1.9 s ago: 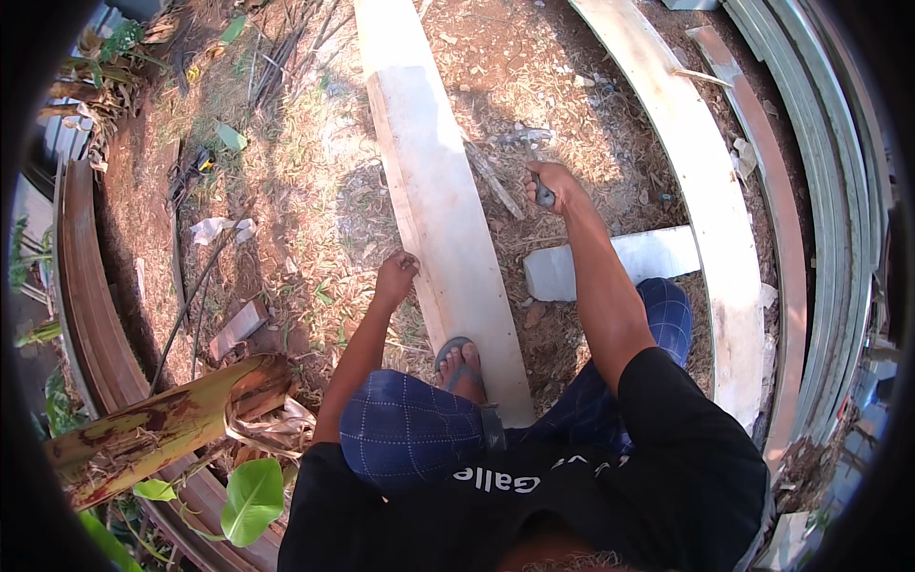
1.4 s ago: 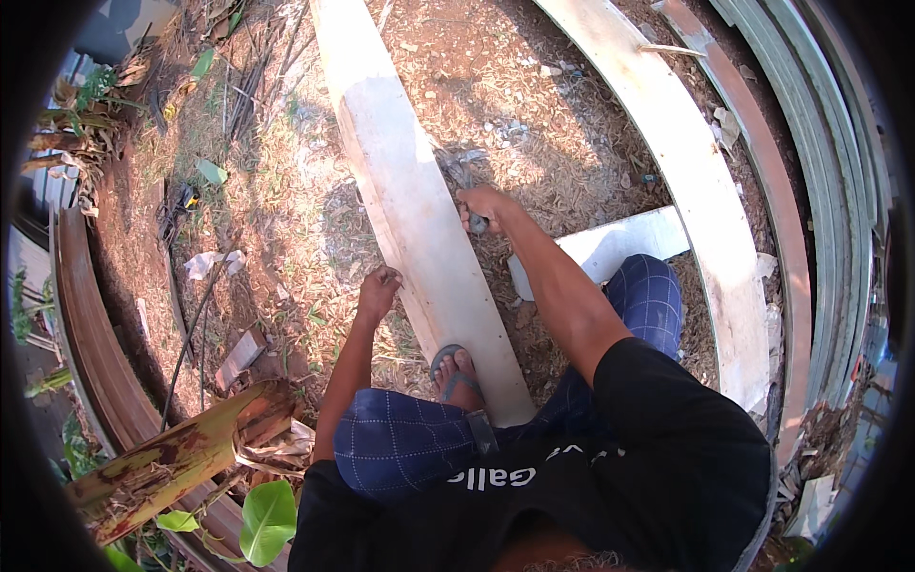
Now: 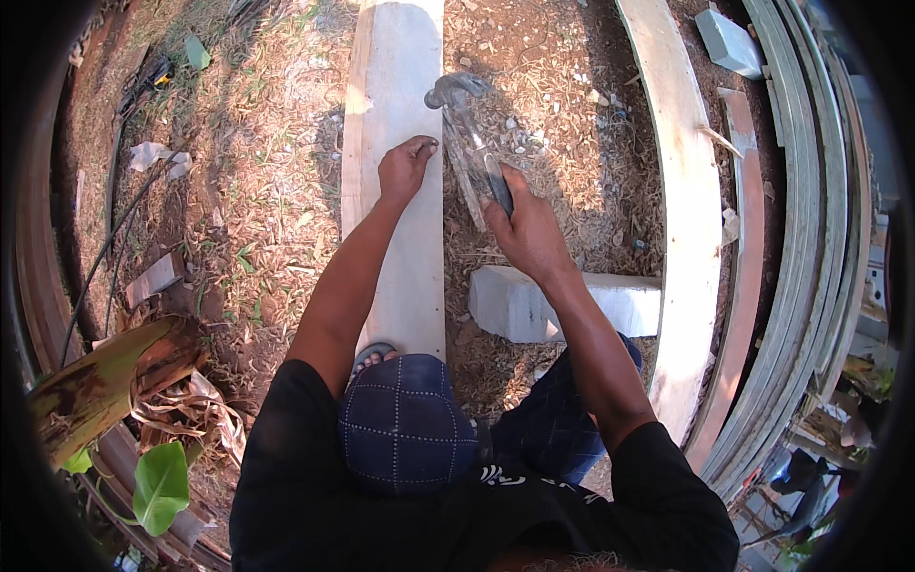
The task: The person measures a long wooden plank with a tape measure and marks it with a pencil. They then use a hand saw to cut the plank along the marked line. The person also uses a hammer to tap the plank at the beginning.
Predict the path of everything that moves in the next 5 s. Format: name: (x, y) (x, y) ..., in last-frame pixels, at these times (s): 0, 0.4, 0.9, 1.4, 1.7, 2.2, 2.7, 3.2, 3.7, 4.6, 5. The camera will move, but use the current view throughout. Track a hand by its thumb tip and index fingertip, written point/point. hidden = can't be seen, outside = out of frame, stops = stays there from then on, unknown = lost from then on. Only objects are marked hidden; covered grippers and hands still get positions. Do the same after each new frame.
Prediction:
claw hammer: (478, 143) (480, 161) (526, 203) (651, 244) (712, 356) (692, 400) (764, 382) (641, 323) (594, 223) (468, 205) (473, 219)
bunch of nails: (425, 147) (430, 150) (348, 177) (572, 260) (607, 276) (650, 298) (680, 314) stops
left hand: (433, 146)/(433, 142) (435, 150)/(435, 147) (342, 154)/(347, 146) (568, 267)/(580, 261) (669, 303)/(676, 309) (675, 321)/(689, 313) (526, 100)/(553, 88) (441, 127)/(462, 124) (447, 145)/(445, 143) (443, 149)/(435, 142) (454, 155)/(444, 149)
right hand: (490, 203)/(498, 168) (496, 219)/(506, 189) (528, 221)/(534, 221) (653, 282)/(655, 262) (696, 389)/(702, 372) (681, 423)/(684, 407) (744, 411)/(751, 381) (621, 374)/(627, 331) (579, 222)/(587, 229) (448, 237)/(470, 228) (452, 248)/(465, 247)

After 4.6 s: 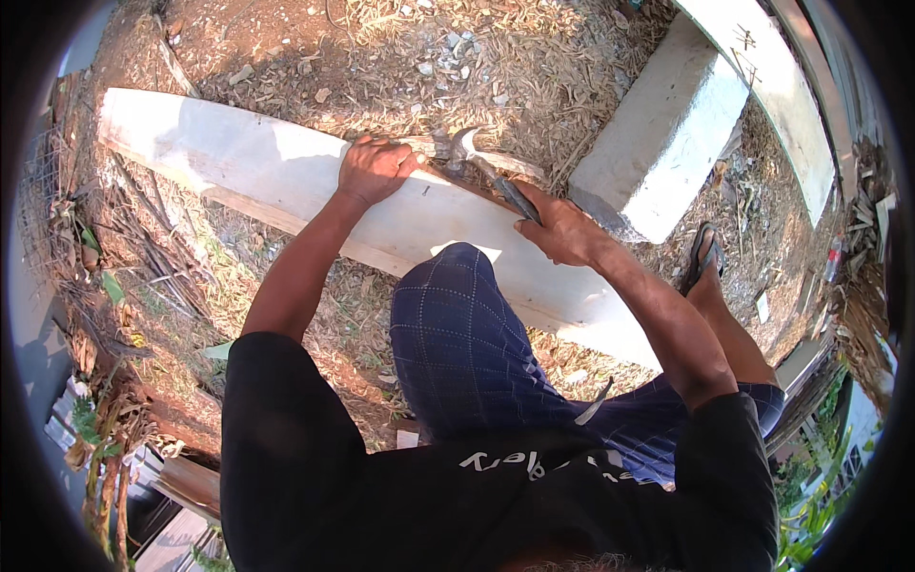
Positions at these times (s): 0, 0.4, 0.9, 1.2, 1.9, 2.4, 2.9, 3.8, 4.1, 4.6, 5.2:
claw hammer: (496, 179) (514, 182) (492, 192) (487, 197) (483, 192) (524, 183) (512, 200) (669, 290) (488, 188) (554, 143) (604, 259)
left hand: (414, 162)/(400, 165) (426, 154)/(412, 156) (419, 157)/(401, 156) (418, 166)/(403, 165) (421, 166)/(401, 170) (424, 162)/(410, 160) (428, 160)/(411, 161) (429, 161)/(412, 162) (426, 158)/(417, 147) (422, 141)/(421, 132) (394, 122)/(393, 100)
right hand: (522, 227)/(521, 187) (534, 227)/(538, 207) (501, 232)/(510, 232) (496, 242)/(506, 245) (498, 233)/(510, 231) (535, 224)/(549, 211) (506, 241)/(515, 223) (511, 273)/(534, 260) (504, 235)/(521, 219) (505, 224)/(521, 211) (495, 242)/(507, 231)

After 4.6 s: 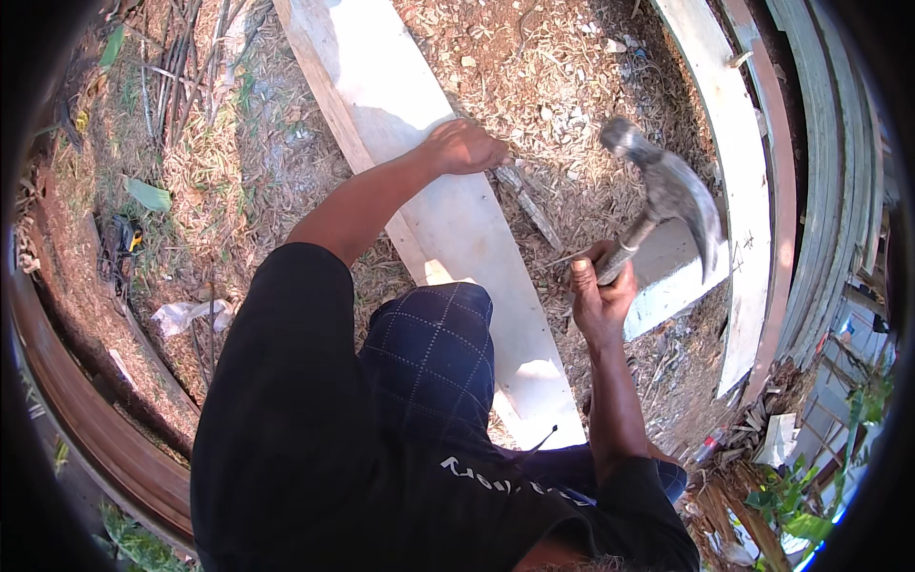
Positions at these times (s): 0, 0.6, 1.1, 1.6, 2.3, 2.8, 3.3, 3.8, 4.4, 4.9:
claw hammer: (642, 226) (619, 322) (517, 257) (538, 213) (694, 228) (679, 385) (628, 380) (672, 336) (593, 304) (588, 301)
left hand: (504, 160)/(501, 154) (500, 129)/(511, 115) (503, 122)/(513, 107) (490, 125)/(499, 109) (493, 116)/(491, 98) (719, 240)/(721, 231) (740, 228)/(738, 219) (551, 235)/(543, 226) (511, 265)/(512, 255) (516, 271)/(513, 262)
right hand: (570, 256)/(580, 256) (543, 266)/(558, 264) (531, 289)/(544, 280) (524, 260)/(541, 258) (728, 288)/(737, 261) (650, 394)/(647, 393) (607, 397)/(603, 393) (646, 377)/(646, 358) (581, 360)/(588, 333) (584, 346)/(592, 313)

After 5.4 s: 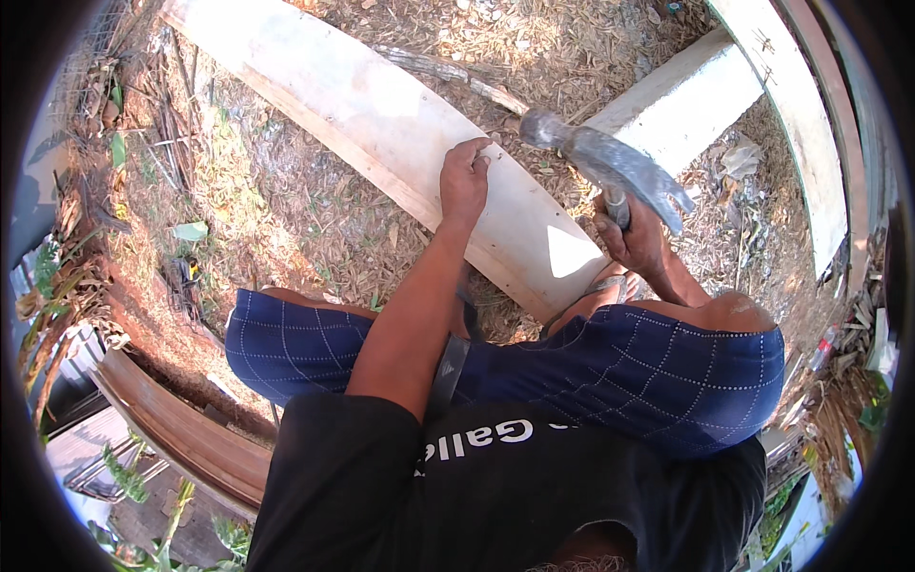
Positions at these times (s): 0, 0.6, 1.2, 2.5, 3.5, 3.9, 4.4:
claw hammer: (608, 183) (554, 181) (650, 180) (601, 162) (578, 216) (551, 189) (539, 234)
left hand: (488, 159)/(488, 143) (472, 142)/(469, 128) (467, 124)/(465, 118) (459, 115)/(462, 121) outside outside (747, 30)/(748, 21)
right hand: (591, 222)/(598, 194) (578, 221)/(585, 203) (602, 215)/(606, 203) (587, 205)/(598, 193) (571, 226)/(579, 213) (565, 221)/(576, 213) (559, 266)/(562, 245)

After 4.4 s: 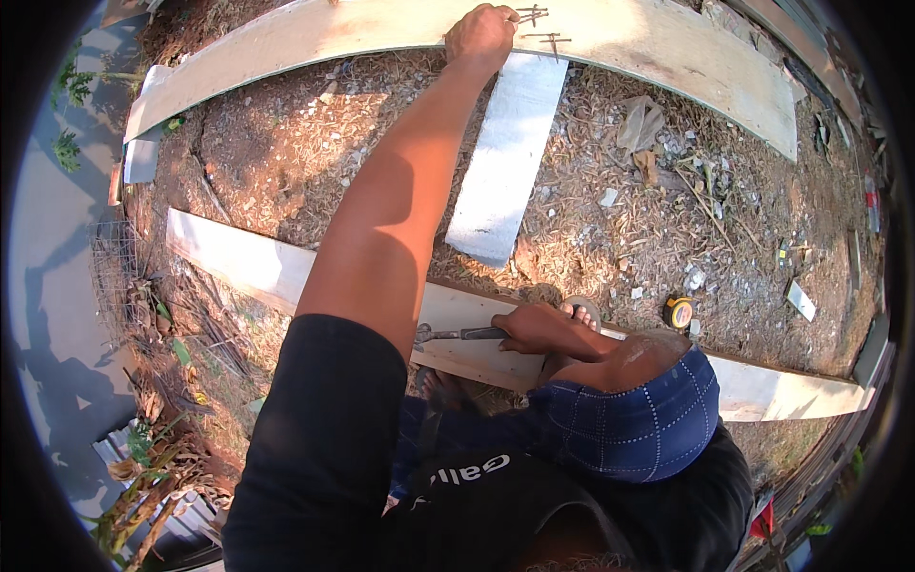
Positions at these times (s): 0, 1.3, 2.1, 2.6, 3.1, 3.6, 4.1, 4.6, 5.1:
claw hammer: (460, 335) (547, 288) (616, 247) (629, 256) (629, 256) (629, 256) (629, 256) hidden hidden
yellow and black tape measure: (678, 310) (678, 310) (678, 310) (677, 309) (703, 285) outside hidden hidden hidden
single nail: (515, 19) (324, 164) outside outside outside hidden hidden hidden hidden
left hand: (510, 23)/(509, 11) (312, 165)/(320, 159) outside (513, 34)/(509, 10) (411, 153)/(412, 129) outside/(490, 548) unknown
right hand: (504, 347)/(503, 327) (585, 314)/(581, 296) (631, 283)/(635, 266) (668, 303)/(693, 302) (725, 277)/(714, 270) unknown

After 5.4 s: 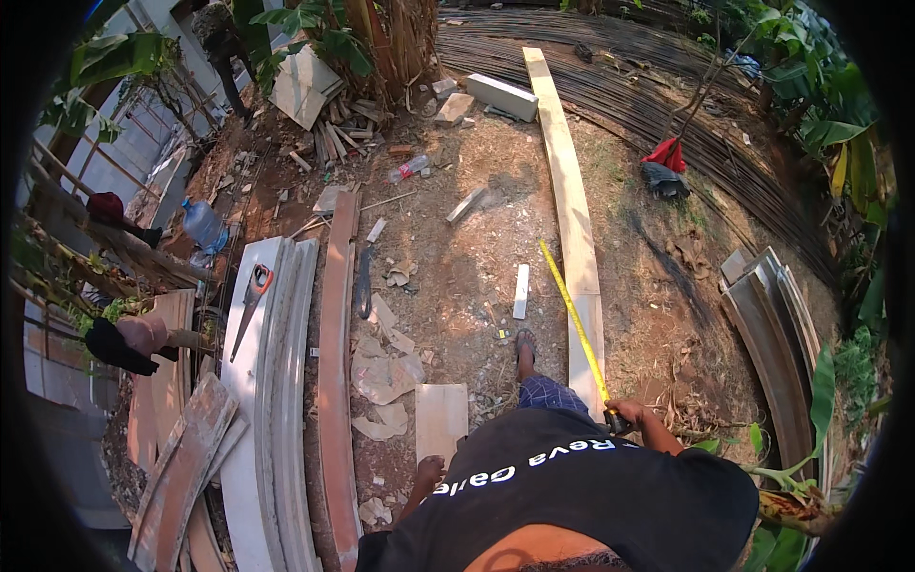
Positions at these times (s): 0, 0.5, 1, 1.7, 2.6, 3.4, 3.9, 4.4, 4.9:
yellow and black tape measure: (616, 419) (622, 307) (578, 292) (595, 179) (574, 109) (538, 56) (533, 61) (541, 66) (565, 86)
left hand: (440, 456)/(439, 454) (422, 313)/(421, 314) (407, 252)/(408, 256) (467, 143)/(465, 146) (456, 79)/(453, 84) (467, 84)/(467, 92) (465, 83)/(463, 91) (465, 88)/(462, 97) (460, 78)/(459, 85)
right hand: (605, 403)/(606, 412) (612, 292)/(612, 307) (568, 276)/(569, 291) (588, 174)/(588, 183) (566, 107)/(566, 114) (533, 53)/(535, 60) (529, 58)/(531, 65) (536, 65)/(537, 68) (559, 85)/(563, 92)

